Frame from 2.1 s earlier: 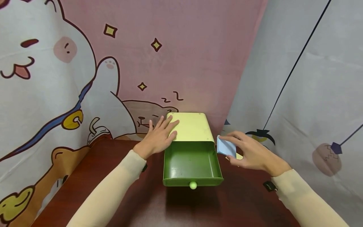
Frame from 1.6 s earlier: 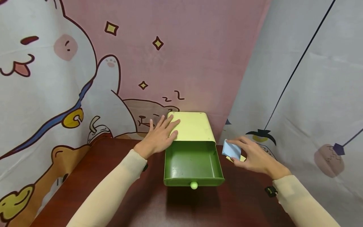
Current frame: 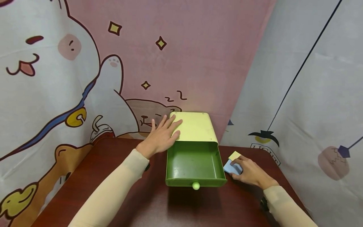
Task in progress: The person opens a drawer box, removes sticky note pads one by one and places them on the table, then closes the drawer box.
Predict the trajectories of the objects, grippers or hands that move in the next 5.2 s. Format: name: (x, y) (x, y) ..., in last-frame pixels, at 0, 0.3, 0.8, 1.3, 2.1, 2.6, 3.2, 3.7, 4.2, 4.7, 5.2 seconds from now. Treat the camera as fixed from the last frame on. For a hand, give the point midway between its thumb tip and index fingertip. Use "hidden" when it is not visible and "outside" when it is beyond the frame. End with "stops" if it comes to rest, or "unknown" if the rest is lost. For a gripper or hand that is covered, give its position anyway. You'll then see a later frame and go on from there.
right hand: (235, 170) (233, 171) (232, 171) (231, 171) (235, 168) (235, 165) (235, 165) (220, 180) (203, 192) (198, 190) (198, 187)

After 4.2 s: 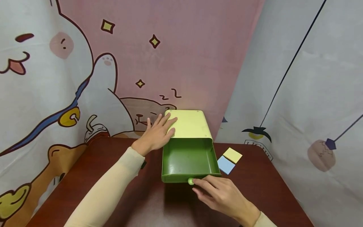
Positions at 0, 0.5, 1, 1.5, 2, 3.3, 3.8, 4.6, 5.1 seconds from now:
green drawer with round knob: (190, 163) (190, 163) (190, 162) (190, 157) (189, 152) (187, 144) stops
right hand: (198, 187) (193, 185) (193, 182) (193, 171) (192, 162) (190, 149) (190, 149) (192, 158) (188, 162)

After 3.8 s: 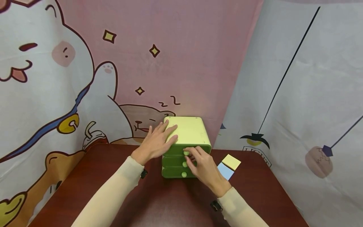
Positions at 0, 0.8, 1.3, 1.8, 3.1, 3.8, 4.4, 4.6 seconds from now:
green drawer with round knob: (183, 162) (183, 162) (185, 162) (184, 162) (185, 166) (186, 168) (186, 171) (187, 172)
right hand: (189, 156) (191, 164) (187, 168) (187, 168) (188, 173) (189, 180) (190, 183) (190, 184)

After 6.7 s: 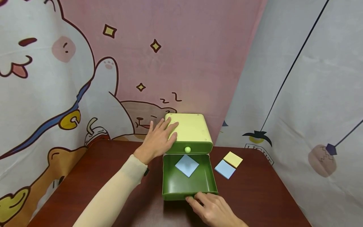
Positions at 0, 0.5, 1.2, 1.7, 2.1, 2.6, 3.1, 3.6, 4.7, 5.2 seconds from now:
blue sticky note pad: (187, 165) (187, 165) (187, 165) (187, 165) (187, 165) (187, 165) (187, 165) (181, 167) (176, 174) (176, 175)
right hand: (193, 202) (192, 203) (194, 196) (195, 188) (195, 182) (193, 174) (192, 170) (190, 172) (183, 177) (182, 178)

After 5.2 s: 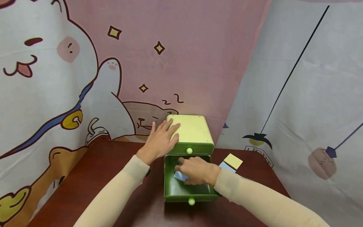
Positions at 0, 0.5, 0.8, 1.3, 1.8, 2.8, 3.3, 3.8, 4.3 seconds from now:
blue sticky note pad: (181, 175) (183, 175) (185, 174) (186, 172) (191, 172) (201, 170) (209, 169) (216, 169) (223, 168)
right hand: (184, 179) (184, 179) (185, 178) (188, 177) (192, 178) (202, 173) (210, 172) (217, 171) (224, 168)

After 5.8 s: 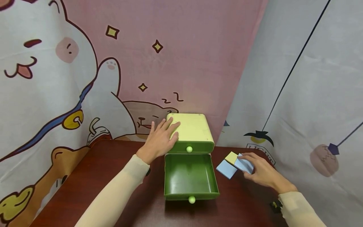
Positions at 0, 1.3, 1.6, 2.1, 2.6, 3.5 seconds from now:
blue sticky note pad: (243, 165) (250, 170) stops
right hand: (245, 166) (254, 172) (254, 172) (252, 171) (252, 171) (244, 171)

